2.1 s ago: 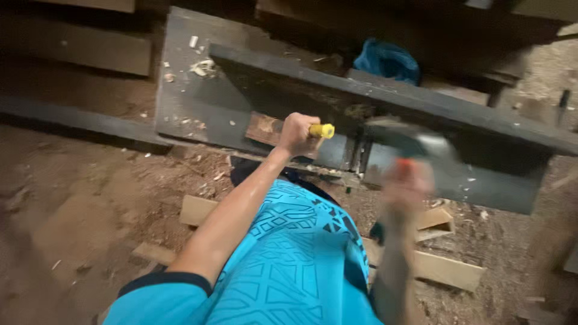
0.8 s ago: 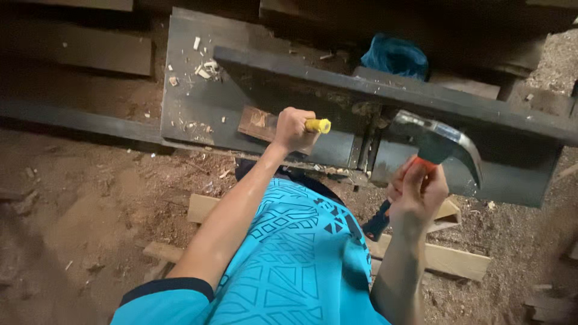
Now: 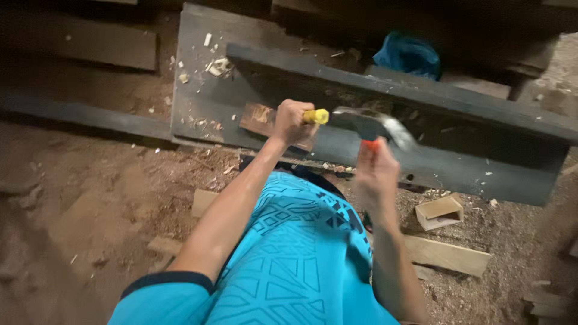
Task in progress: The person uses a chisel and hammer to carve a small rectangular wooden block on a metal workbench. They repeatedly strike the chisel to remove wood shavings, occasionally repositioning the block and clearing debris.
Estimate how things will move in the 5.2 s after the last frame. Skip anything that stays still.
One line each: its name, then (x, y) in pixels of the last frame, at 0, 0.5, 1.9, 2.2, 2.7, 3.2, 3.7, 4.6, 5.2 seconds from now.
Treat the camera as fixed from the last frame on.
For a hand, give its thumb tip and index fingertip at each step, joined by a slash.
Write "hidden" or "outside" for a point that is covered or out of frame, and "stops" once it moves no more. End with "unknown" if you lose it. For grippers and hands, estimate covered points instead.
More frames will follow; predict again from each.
yellow-handled chisel: (307, 116) (307, 117) (300, 108) (297, 113) (295, 116) (296, 112) (292, 115) (286, 111) (282, 131)
claw hammer with orange and black handle: (369, 145) (371, 143) (430, 143) (351, 136) (391, 145) (418, 140) (438, 140) (415, 137) (317, 118)
left hand: (320, 118)/(308, 119) (321, 117)/(308, 118) (313, 113)/(299, 116) (311, 115)/(300, 117) (310, 113)/(298, 117) (308, 114)/(297, 119) (304, 115)/(293, 117) (299, 107)/(287, 111) (297, 135)/(291, 132)
right hand: (374, 142)/(371, 153) (376, 144)/(370, 146) (416, 152)/(412, 156) (359, 134)/(359, 141) (376, 140)/(374, 143) (388, 136)/(383, 145) (409, 140)/(399, 147) (381, 126)/(371, 131) (306, 120)/(316, 114)

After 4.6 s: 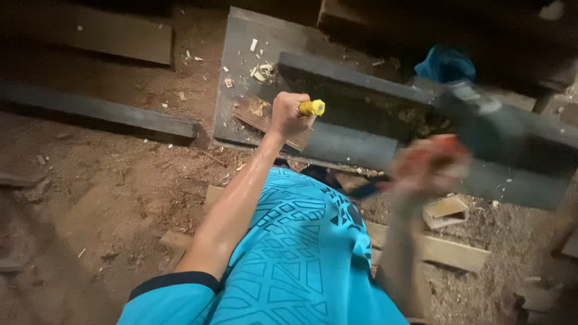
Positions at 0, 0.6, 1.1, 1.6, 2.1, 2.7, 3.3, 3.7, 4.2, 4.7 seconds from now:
yellow-handled chisel: (303, 108) (298, 128) (305, 145) (259, 108) (271, 111) (294, 107) (299, 117) (285, 113) (296, 113) (297, 112)
claw hammer with orange and black handle: (444, 146) (331, 116) (318, 123) (351, 133) (344, 123) stops
small rectangular wooden block: (269, 121) (269, 121) (273, 111) (326, 132) (338, 127) (346, 131) (346, 132) (340, 131) stops
left hand: (317, 105)/(304, 108) (313, 134)/(306, 130) (313, 149)/(309, 145) (275, 101)/(269, 115) (288, 105)/(285, 120) (310, 102)/(307, 118) (311, 115)/(309, 128) (300, 110)/(295, 123) (308, 107)/(306, 119) (308, 110)/(307, 121)
right hand: (410, 133)/(397, 137) (321, 118)/(331, 112) (309, 133)/(312, 117) (336, 149)/(350, 122) stops

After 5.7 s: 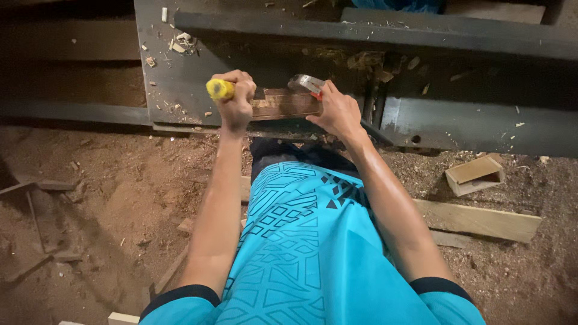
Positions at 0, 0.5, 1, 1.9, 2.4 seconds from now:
yellow-handled chisel: (231, 91) (245, 90) (273, 98) (275, 92) (280, 90)
claw hammer with orange and black handle: (317, 95) (317, 95) (327, 98) (355, 109) (401, 128)
small rectangular wooden block: (285, 104) (288, 103) (294, 106) (260, 102) (260, 102)
left hand: (248, 81)/(249, 91) (262, 85)/(258, 101) (289, 92)/(279, 104) (295, 85)/(283, 93) (296, 86)/(284, 93)
right hand: (309, 120)/(323, 93) (308, 119)/(322, 91) (325, 94)/(327, 86) (348, 116)/(348, 109) (355, 120)/(353, 116)

